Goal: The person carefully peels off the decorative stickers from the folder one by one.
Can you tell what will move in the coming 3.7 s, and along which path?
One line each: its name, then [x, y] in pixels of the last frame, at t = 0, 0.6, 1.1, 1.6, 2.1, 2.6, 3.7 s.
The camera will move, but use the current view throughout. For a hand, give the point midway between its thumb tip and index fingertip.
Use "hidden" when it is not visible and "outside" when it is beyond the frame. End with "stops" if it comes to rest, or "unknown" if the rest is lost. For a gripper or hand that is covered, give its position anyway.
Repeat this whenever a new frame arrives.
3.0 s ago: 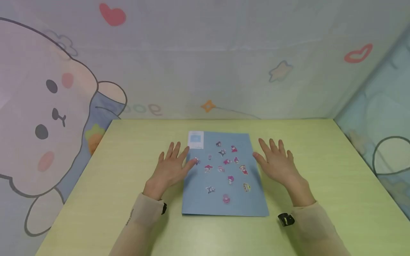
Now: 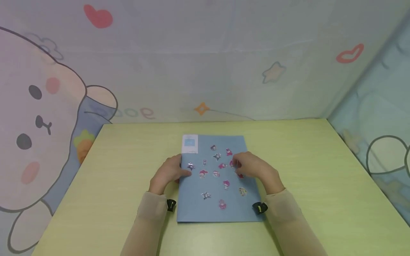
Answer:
red and white character sticker: [240, 174] [240, 174] [240, 172] [244, 169] [262, 154] [270, 150] [271, 151]
right hand: [238, 166] [241, 166] [243, 165] [248, 160] [263, 149] [271, 145] [270, 142]

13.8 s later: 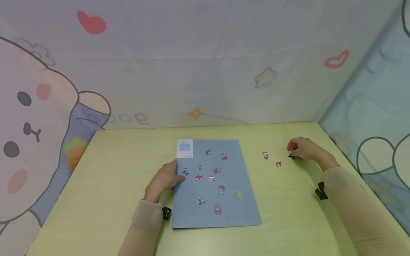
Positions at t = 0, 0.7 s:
right hand: [289, 150] [280, 141]

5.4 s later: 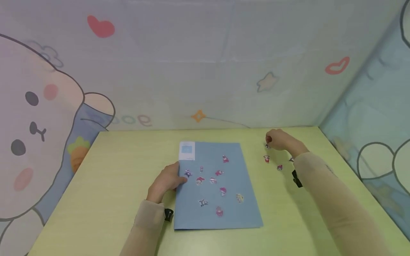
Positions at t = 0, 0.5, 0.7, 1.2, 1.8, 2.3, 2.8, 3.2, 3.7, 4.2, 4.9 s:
pink-hooded My Melody sticker: [223, 191] [223, 191] [223, 191] [223, 191] [223, 191] [223, 191] [223, 191] [224, 193] [224, 192] [234, 185] [287, 170]
right hand: [270, 143] [272, 146] [272, 146] [266, 144] [241, 157] [230, 177] [225, 184] [226, 185] [226, 184] [237, 178] [285, 165]

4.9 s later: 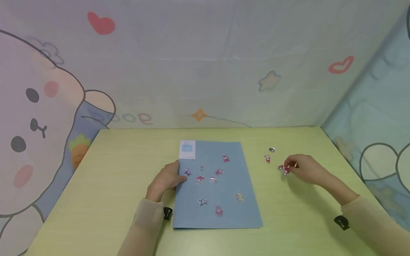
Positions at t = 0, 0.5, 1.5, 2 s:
pink-hooded My Melody sticker: [287, 171] [294, 174] [294, 176] hidden
right hand: [285, 165] [293, 168] [273, 157] [242, 151]

